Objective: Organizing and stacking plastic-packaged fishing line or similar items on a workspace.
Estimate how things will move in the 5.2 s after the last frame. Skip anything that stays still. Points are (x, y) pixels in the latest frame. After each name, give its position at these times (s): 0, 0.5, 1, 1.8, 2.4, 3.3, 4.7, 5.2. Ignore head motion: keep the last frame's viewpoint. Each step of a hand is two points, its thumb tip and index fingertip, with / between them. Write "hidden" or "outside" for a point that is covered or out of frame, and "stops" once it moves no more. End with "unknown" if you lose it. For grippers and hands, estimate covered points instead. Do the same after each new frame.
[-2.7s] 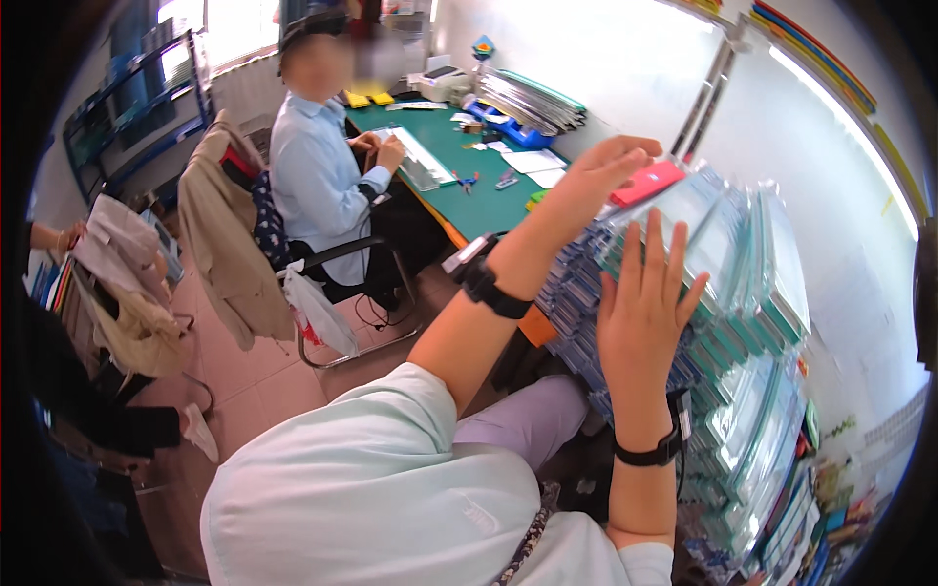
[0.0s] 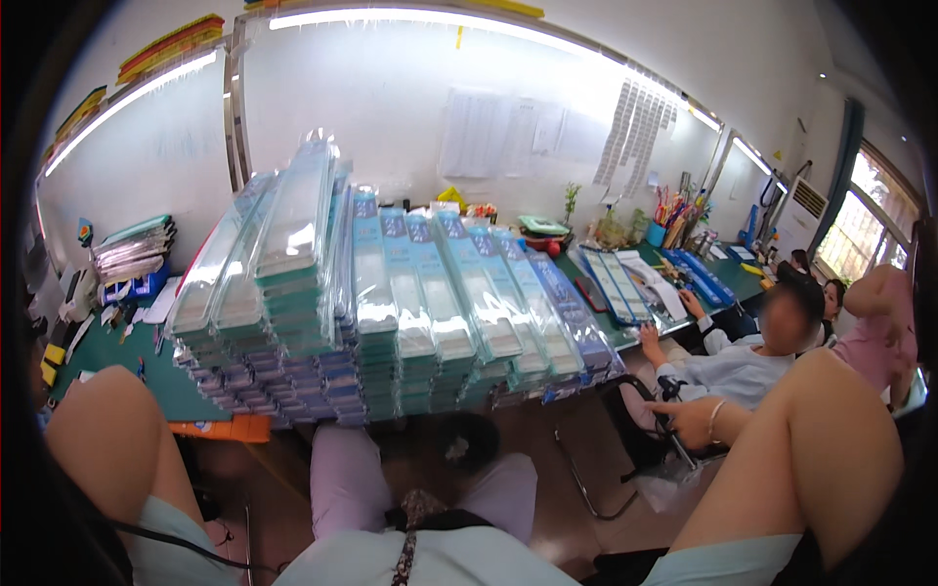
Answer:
right hand: (646, 458)/(634, 455) (638, 387)/(623, 385) unknown

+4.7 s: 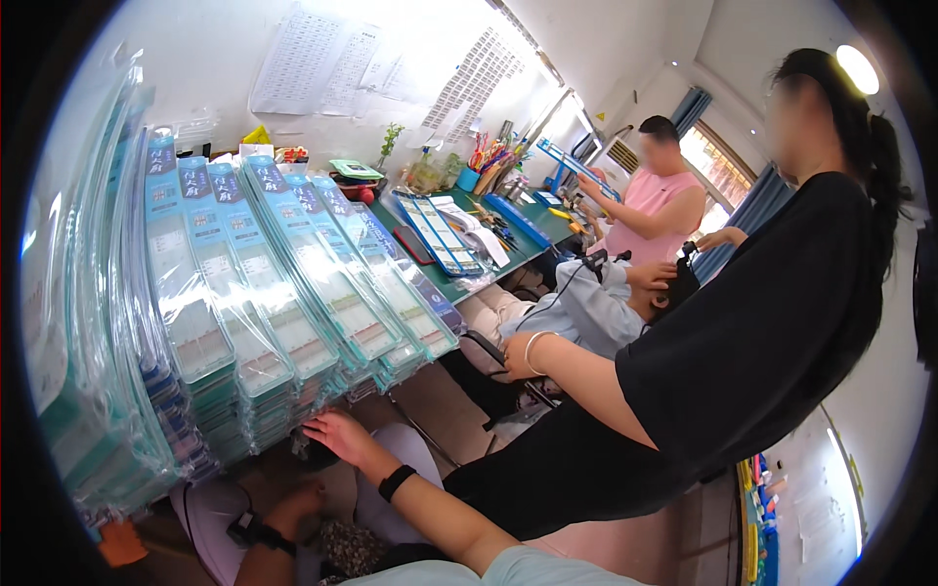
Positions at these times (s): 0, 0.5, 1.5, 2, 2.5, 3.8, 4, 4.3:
long teal fishing line package: (179, 264) (179, 264) (179, 264) (179, 264) (179, 264) (187, 297) (190, 310) (212, 347)
left hand: (326, 498)/(323, 489) (328, 497)/(326, 489) (324, 499)/(321, 490) (328, 473)/(331, 460) (269, 461)/(278, 449) (241, 391)/(218, 340) (247, 401)/(226, 350) (253, 454)/(219, 423)
right hand: (321, 415)/(315, 411) (328, 410)/(324, 408) (308, 433)/(301, 422) (302, 424)/(298, 399) (305, 417)/(292, 380) (260, 369)/(233, 316) (252, 378)/(226, 325) (280, 414)/(270, 395)

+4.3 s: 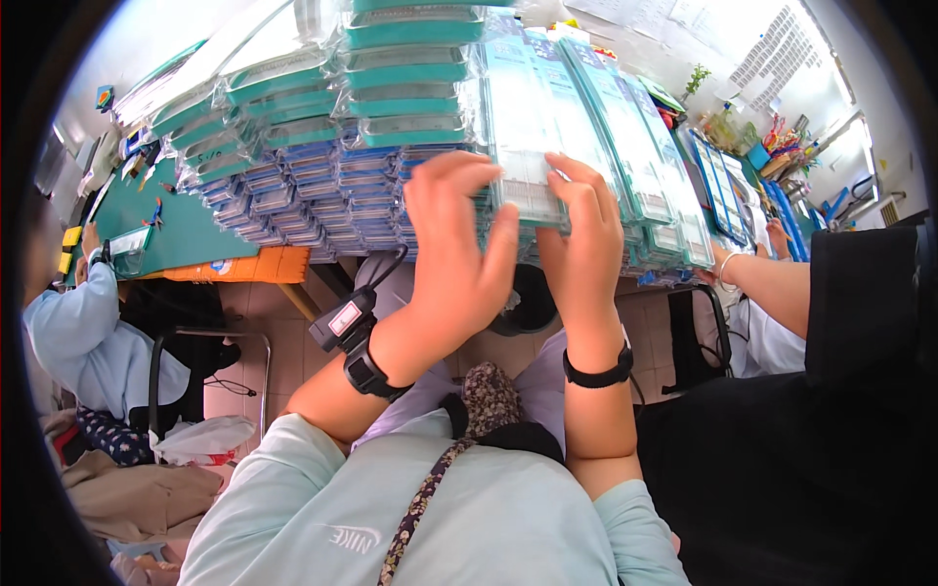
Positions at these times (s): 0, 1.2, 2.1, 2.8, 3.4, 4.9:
long teal fishing line package: (519, 125) (616, 65) (619, 85) (593, 116) (609, 125) (667, 164)
left hand: (509, 215)/(501, 167) (594, 288)/(579, 189) (475, 218)/(470, 177) (450, 219)/(449, 206) (471, 235)/(471, 221) (476, 266)/(475, 259)
right hand: (546, 212)/(553, 183) (570, 246)/(598, 212) (628, 203)/(655, 162) (610, 206)/(616, 157) (632, 226)/(643, 185) (652, 270)/(668, 214)

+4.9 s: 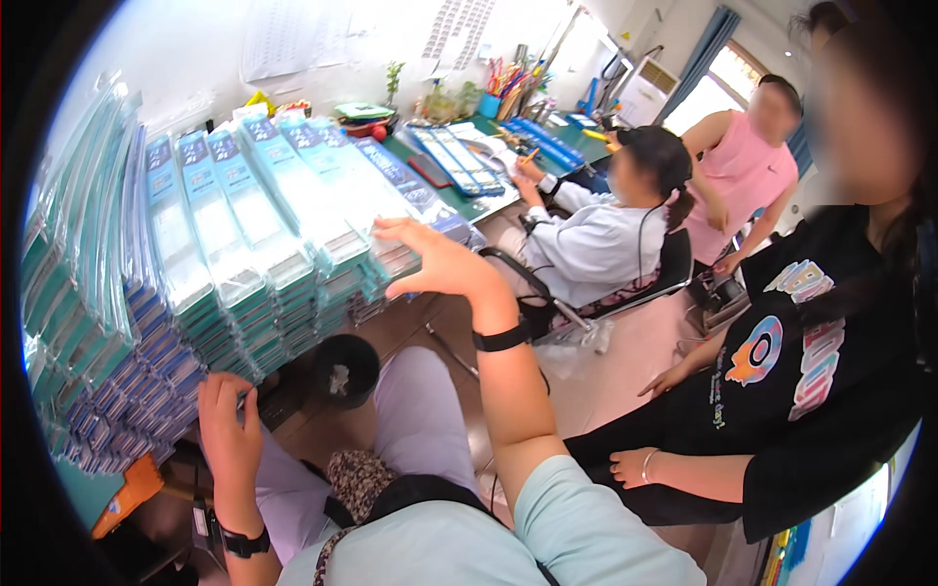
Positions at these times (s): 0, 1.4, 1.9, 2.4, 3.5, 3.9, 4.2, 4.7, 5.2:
long teal fishing line package: (356, 190) (395, 201) (393, 201) (386, 198) (413, 224) (467, 222) (465, 266) (450, 377) (451, 427)
bundle of teal fishing line packages: (362, 217) (362, 217) (378, 225) (383, 220) (418, 231) (457, 238) (441, 293) (433, 393) (428, 442)
left hand: (250, 397)/(244, 394) (335, 388)/(329, 374) (371, 287)/(365, 294) (380, 257)/(375, 264) (436, 284)/(428, 278) (459, 372)/(406, 305) (431, 394)/(359, 325) (403, 469)/(335, 385) (391, 507)/(379, 444)
right hand: (393, 294)/(380, 235) (466, 236)/(439, 245) (446, 205)/(406, 223) (423, 218)/(403, 223) (446, 253)/(424, 245) (483, 313)/(470, 261) (469, 383)/(466, 296) (448, 445)/(425, 355) (447, 473)/(435, 368)

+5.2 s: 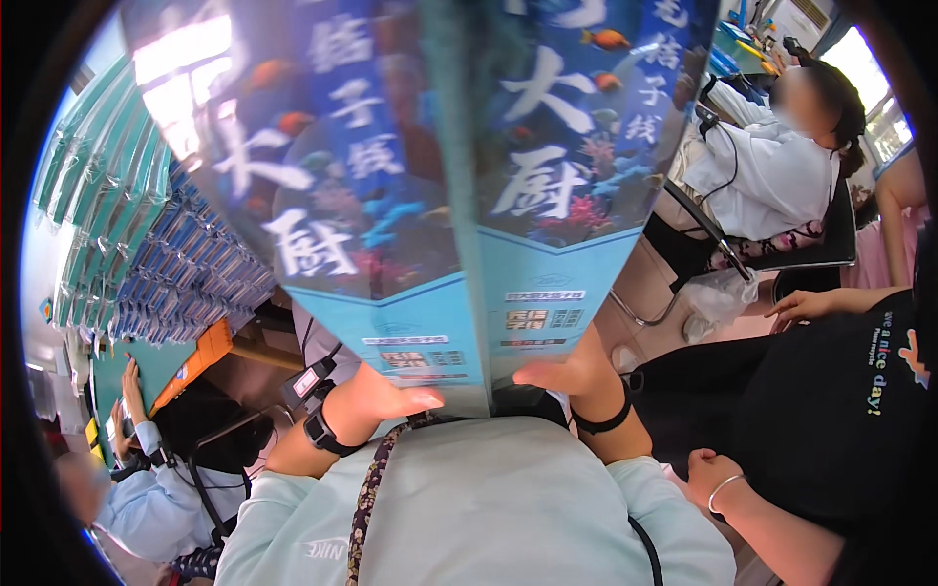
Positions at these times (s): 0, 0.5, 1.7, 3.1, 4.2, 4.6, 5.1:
long teal fishing line package: (542, 318) (509, 309) (531, 305) (667, 285) (592, 293) (566, 333) (509, 357)
bundle of teal fishing line packages: (476, 322) (440, 320) (468, 315) (597, 249) (555, 258) (544, 303) (500, 326)
left hand: (439, 399)/(450, 321) (421, 401)/(436, 308) (446, 391)/(446, 315) (478, 369)/(385, 240) (434, 357)/(393, 224) (447, 364)/(430, 254) (435, 361)/(438, 284)

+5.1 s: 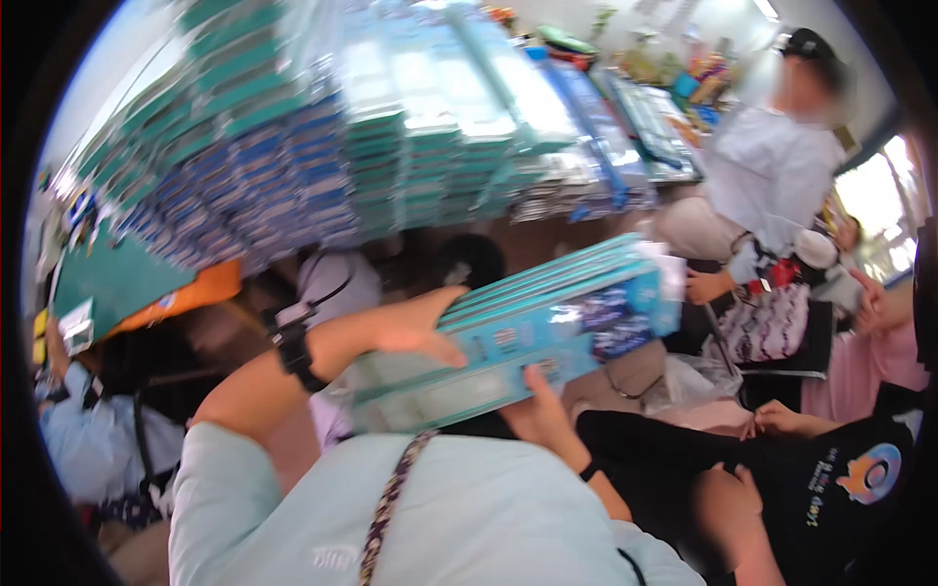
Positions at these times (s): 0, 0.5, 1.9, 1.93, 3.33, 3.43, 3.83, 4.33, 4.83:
long teal fishing line package: (513, 381) (473, 360) (443, 336) (441, 329) (446, 331) (440, 328) (430, 319) (436, 331) (445, 335)
bundle of teal fishing line packages: (510, 352) (467, 338) (432, 317) (432, 311) (437, 310) (430, 309) (423, 303) (431, 313) (438, 318)
left hand: (460, 368)/(471, 298) (436, 342)/(441, 326) (403, 298)/(400, 300) (401, 299)/(404, 297) (392, 303)/(411, 290) (389, 305)/(412, 290) (381, 301)/(403, 286) (387, 308)/(413, 286) (397, 319)/(418, 288)
right hand: (532, 366)/(502, 350) (489, 334)/(461, 340) (501, 290)/(477, 296) (499, 289)/(475, 294) (555, 290)/(550, 290) (559, 289)/(557, 291) (553, 281)/(558, 284) (563, 284)/(564, 285) (501, 315)/(478, 323)

